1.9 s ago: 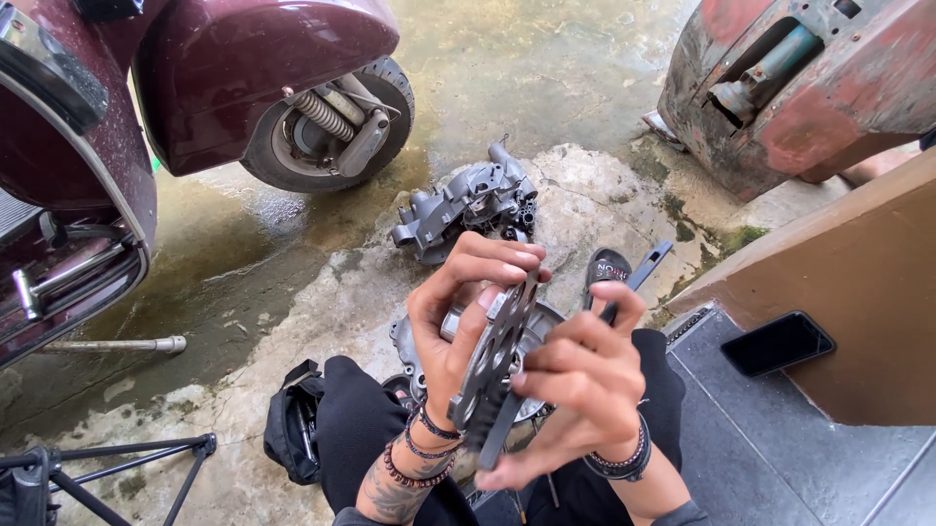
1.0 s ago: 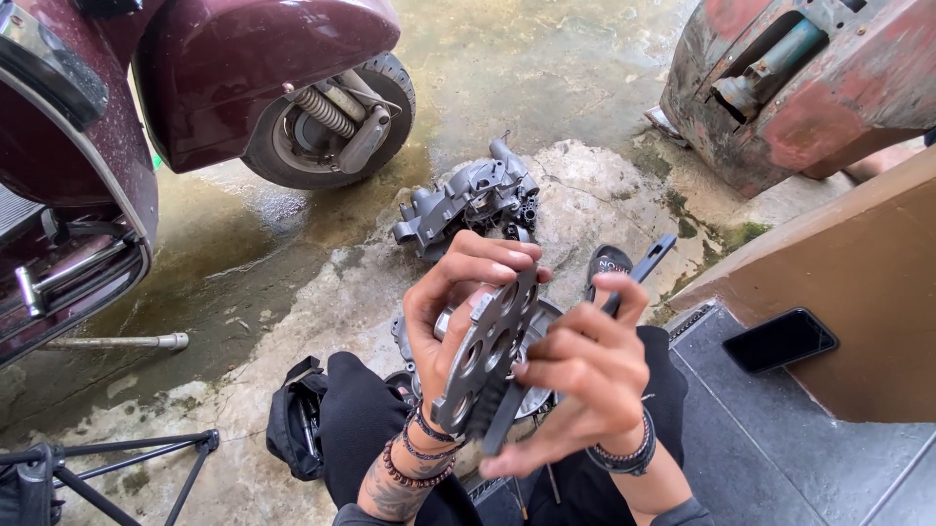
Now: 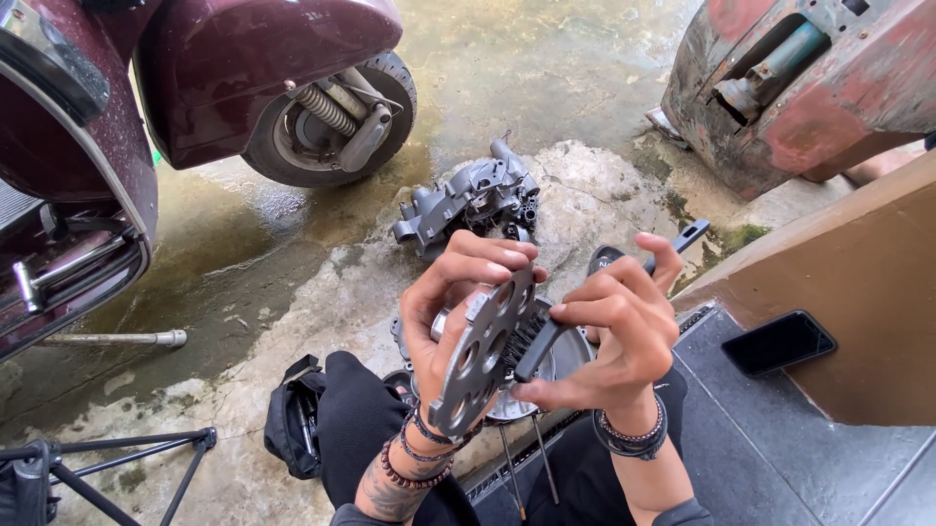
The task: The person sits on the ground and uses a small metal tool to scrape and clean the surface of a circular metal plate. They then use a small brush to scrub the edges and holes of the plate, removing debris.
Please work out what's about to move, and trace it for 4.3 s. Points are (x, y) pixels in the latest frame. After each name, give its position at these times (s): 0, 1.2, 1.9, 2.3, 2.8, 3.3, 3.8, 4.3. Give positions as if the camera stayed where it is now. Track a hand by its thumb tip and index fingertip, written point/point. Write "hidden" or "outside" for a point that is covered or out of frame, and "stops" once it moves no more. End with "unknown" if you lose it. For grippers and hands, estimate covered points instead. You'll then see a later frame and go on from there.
small black-handled brush: (603, 298) (591, 306) (589, 319) stops
left hand: (482, 288)/(509, 283) (453, 302)/(495, 289) (470, 285)/(506, 276) (462, 282)/(502, 272) (491, 289)/(521, 282) (491, 292)/(523, 289) (484, 286)/(512, 283) (482, 287)/(514, 283)
right hand: (509, 406)/(555, 325) (508, 409)/(548, 330) (487, 419)/(540, 345) (481, 425)/(530, 349) (506, 435)/(544, 341) stops

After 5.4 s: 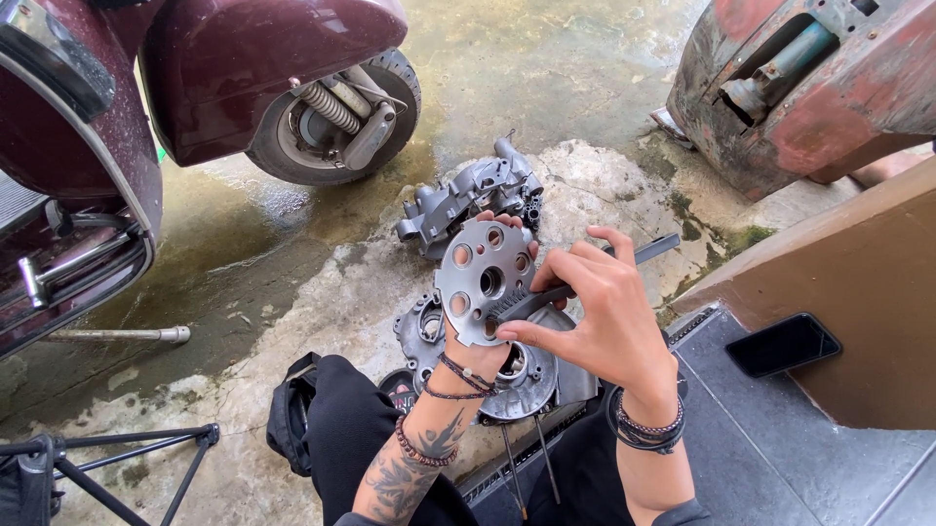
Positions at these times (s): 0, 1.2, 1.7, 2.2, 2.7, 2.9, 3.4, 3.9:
round metal plate with holes: (487, 282) (484, 285) (486, 287) (486, 288) (486, 317) (469, 318) (471, 326) (475, 332)
small black-handled brush: (579, 282) (583, 280) (589, 283) (583, 281) (578, 297) (533, 312) (550, 314) (544, 329)
left hand: (508, 235)/(517, 214) (495, 250)/(513, 231) (496, 250)/(516, 232) (499, 252)/(521, 235) (475, 282)/(499, 259) (469, 280)/(497, 261) (460, 285)/(503, 275) (468, 287)/(495, 283)
right hand: (497, 333)/(546, 298) (497, 335)/(549, 299) (504, 353)/(553, 308) (497, 331)/(549, 297) (500, 365)/(538, 315) (473, 361)/(503, 324) (478, 366)/(515, 333) (468, 390)/(504, 356)

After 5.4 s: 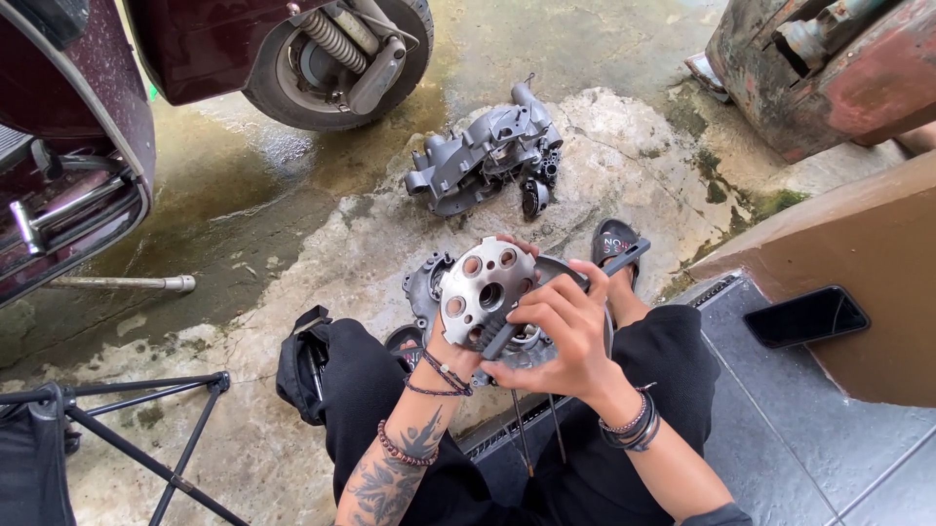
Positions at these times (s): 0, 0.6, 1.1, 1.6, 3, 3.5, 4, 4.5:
small black-handled brush: (563, 300) (586, 272) (573, 287) (567, 294) (580, 284) stops
left hand: (506, 285)/(526, 240) (478, 244)/(509, 224) (481, 246)/(513, 230) (482, 229)/(510, 230) (497, 236)/(522, 234) (479, 242)/(515, 229) stops
right hand: (478, 355)/(512, 326) (500, 313)/(536, 289) (486, 343)/(520, 306) (482, 354)/(516, 318) (498, 344)/(529, 306) (498, 341)/(529, 312) stops

